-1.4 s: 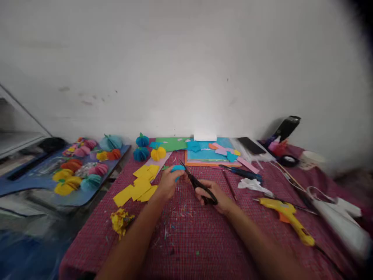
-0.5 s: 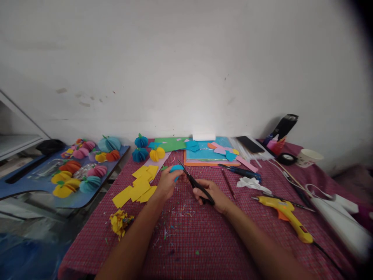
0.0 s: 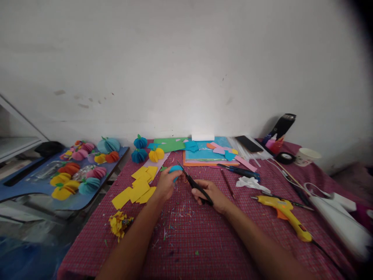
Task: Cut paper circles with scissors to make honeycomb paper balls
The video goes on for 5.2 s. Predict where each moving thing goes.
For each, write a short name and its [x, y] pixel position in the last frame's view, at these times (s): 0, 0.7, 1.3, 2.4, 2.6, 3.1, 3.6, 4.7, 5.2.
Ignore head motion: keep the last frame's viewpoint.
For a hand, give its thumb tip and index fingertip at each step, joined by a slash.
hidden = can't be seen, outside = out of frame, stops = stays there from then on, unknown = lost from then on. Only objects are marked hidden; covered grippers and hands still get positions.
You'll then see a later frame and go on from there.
right hand: [192, 190]/[192, 191] [193, 191]/[193, 192] [194, 188]/[192, 185] [193, 190]/[188, 185] [192, 190]/[189, 186] [192, 190]/[190, 188] stops

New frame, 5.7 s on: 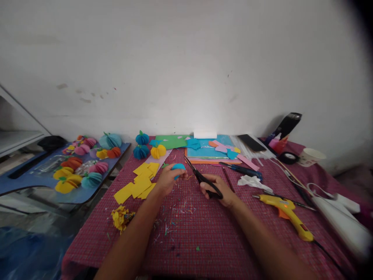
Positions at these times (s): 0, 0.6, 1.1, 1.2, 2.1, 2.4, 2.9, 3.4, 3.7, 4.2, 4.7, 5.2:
left hand: [185, 171]/[184, 171] [184, 165]/[185, 168] [182, 164]/[179, 165] stops
right hand: [200, 184]/[201, 186] [199, 181]/[199, 178] [198, 185]/[199, 184] [199, 184]/[199, 184] [197, 186]/[196, 185] [197, 186]/[195, 185] [197, 185]/[196, 185] [197, 185]/[196, 186] [197, 185]/[196, 186] [197, 185]/[198, 188] stops

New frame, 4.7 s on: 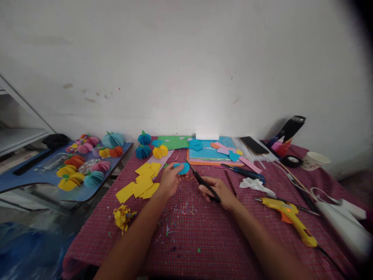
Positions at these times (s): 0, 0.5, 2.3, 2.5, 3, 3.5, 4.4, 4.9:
folded blue paper cutout: [182, 168] [181, 168] [191, 173] [193, 174] [196, 175] [197, 176] [200, 178] [201, 177]
left hand: [184, 166]/[182, 167] [184, 165]/[181, 167] [192, 171]/[192, 172] [194, 172]/[193, 174] [198, 176]/[197, 177] [200, 177]/[199, 178] [197, 177]/[195, 177] [196, 178]/[195, 181]
right hand: [200, 187]/[201, 189] [200, 187]/[200, 189] [201, 181]/[199, 179] [200, 182]/[199, 184] [201, 179]/[204, 188] [204, 179]/[205, 186] [209, 178]/[207, 179] [209, 176]/[207, 178]

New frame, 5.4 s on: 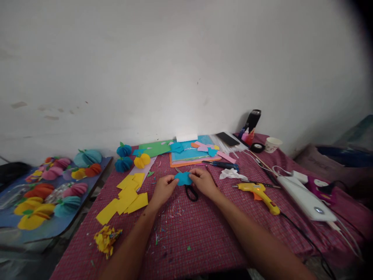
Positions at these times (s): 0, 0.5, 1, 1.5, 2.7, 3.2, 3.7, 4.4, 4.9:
black-handled scissors: [188, 187] [188, 187] [188, 187] [188, 187] [187, 183] [187, 181] [191, 179] [186, 171] [185, 172]
folded blue paper cutout: [184, 179] [183, 178] [184, 178] [181, 180] [172, 176] [170, 174] [169, 174] [168, 173] [165, 172]
left hand: [178, 179]/[179, 183] [178, 180]/[179, 183] [177, 177]/[176, 173] [179, 178]/[181, 180] [174, 175]/[172, 176] [173, 175]/[171, 176] [171, 173]/[170, 174] [170, 172]/[170, 172] [167, 171]/[167, 171]
right hand: [190, 175]/[188, 177] [191, 175]/[189, 177] [190, 174]/[190, 177] [186, 177]/[187, 180] [189, 189]/[190, 183] [188, 189]/[191, 179] [189, 177]/[188, 176] [191, 170]/[186, 172] [186, 179]/[184, 176]

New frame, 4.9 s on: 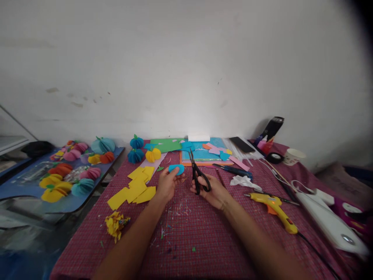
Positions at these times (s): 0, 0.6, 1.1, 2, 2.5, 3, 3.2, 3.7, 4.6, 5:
black-handled scissors: [196, 172] [191, 178] stops
right hand: [198, 179]/[195, 176] [194, 185]/[192, 184] stops

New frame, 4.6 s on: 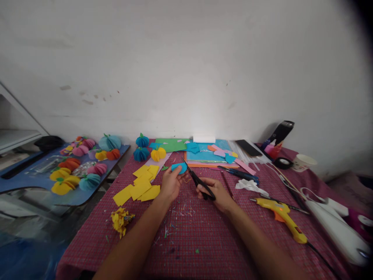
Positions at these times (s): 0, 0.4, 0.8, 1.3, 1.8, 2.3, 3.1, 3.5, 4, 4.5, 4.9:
black-handled scissors: [197, 180] [197, 180] [198, 180] [198, 180] [202, 176] [203, 176] [208, 180] [214, 178] stops
folded blue paper cutout: [180, 168] [179, 168] [179, 168] [180, 169] [180, 168] [183, 170] [184, 171] [191, 174] [199, 180] [196, 184] [196, 184]
left hand: [182, 167]/[181, 166] [182, 167]/[181, 166] [182, 167]/[181, 167] [182, 167]/[181, 166] [183, 167]/[181, 167] [186, 169]/[183, 169] [186, 169]/[185, 170] [192, 174]/[191, 175] [195, 175]/[198, 178] [193, 173]/[196, 177] [198, 182]/[195, 171]
right hand: [199, 186]/[197, 187] [200, 186]/[197, 186] [200, 186]/[198, 187] [200, 186]/[199, 187] [204, 182]/[202, 181] [205, 180]/[203, 181] [214, 188]/[211, 182] [207, 179]/[205, 181] [203, 181]/[207, 186] [204, 185]/[207, 188] [205, 187]/[207, 187]

